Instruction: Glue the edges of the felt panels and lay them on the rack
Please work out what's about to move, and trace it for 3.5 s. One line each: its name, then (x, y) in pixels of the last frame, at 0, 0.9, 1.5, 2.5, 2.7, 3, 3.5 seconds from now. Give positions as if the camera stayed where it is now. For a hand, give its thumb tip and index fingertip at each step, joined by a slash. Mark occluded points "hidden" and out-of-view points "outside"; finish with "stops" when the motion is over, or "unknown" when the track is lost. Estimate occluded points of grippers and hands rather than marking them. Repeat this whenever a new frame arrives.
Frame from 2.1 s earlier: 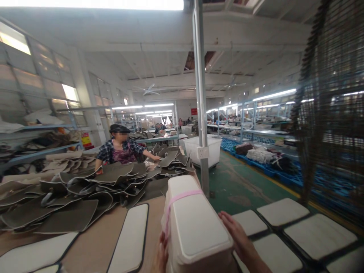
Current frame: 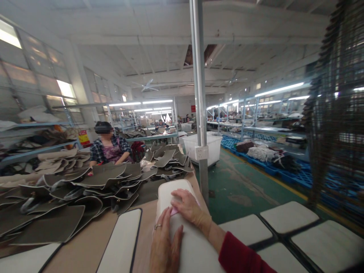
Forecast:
left hand: (175, 225)/(170, 210) (150, 200)/(143, 185) (147, 159)/(142, 146) (153, 170)/(149, 157) (154, 172)/(150, 159) (162, 199)/(161, 186) (139, 188)/(133, 179)

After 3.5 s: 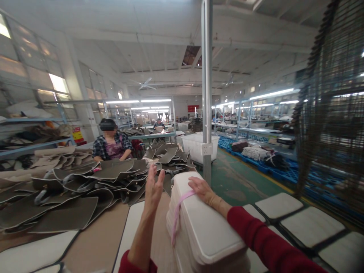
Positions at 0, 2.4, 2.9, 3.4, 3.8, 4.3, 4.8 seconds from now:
pink fabric tie strip: (181, 199) (183, 201) (177, 201) (182, 198) (195, 192) (188, 185) (184, 180)
left hand: (163, 174)/(154, 168) (175, 237)/(174, 238) (172, 219)/(170, 216) (182, 166)/(176, 154) (190, 194)/(190, 193) (184, 185)/(185, 186) (185, 179)/(185, 179)
right hand: (189, 183)/(187, 179) (211, 195)/(208, 198) (217, 200)/(209, 199) unknown

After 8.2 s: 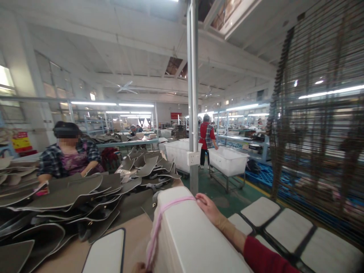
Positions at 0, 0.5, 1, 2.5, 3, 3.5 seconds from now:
pink fabric tie strip: hidden (164, 208) (176, 201) (171, 195) (170, 196) (173, 194)
right hand: (195, 200)/(193, 198) (195, 205)/(190, 203) (190, 197)/(184, 190) (186, 194)/(178, 190) (187, 195)/(179, 192) (187, 195)/(180, 193)

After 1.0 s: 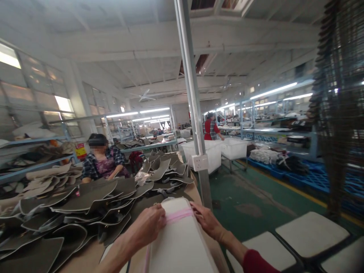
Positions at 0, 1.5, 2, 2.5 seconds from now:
pink fabric tie strip: (172, 218) (170, 209) (168, 210) (172, 207)
left hand: (161, 220)/(164, 224) (161, 213)/(161, 215) (155, 214)/(157, 219) (154, 212)/(162, 213)
right hand: (193, 214)/(187, 202) (190, 207)/(180, 202) (189, 209)/(180, 205) (190, 208)/(181, 206)

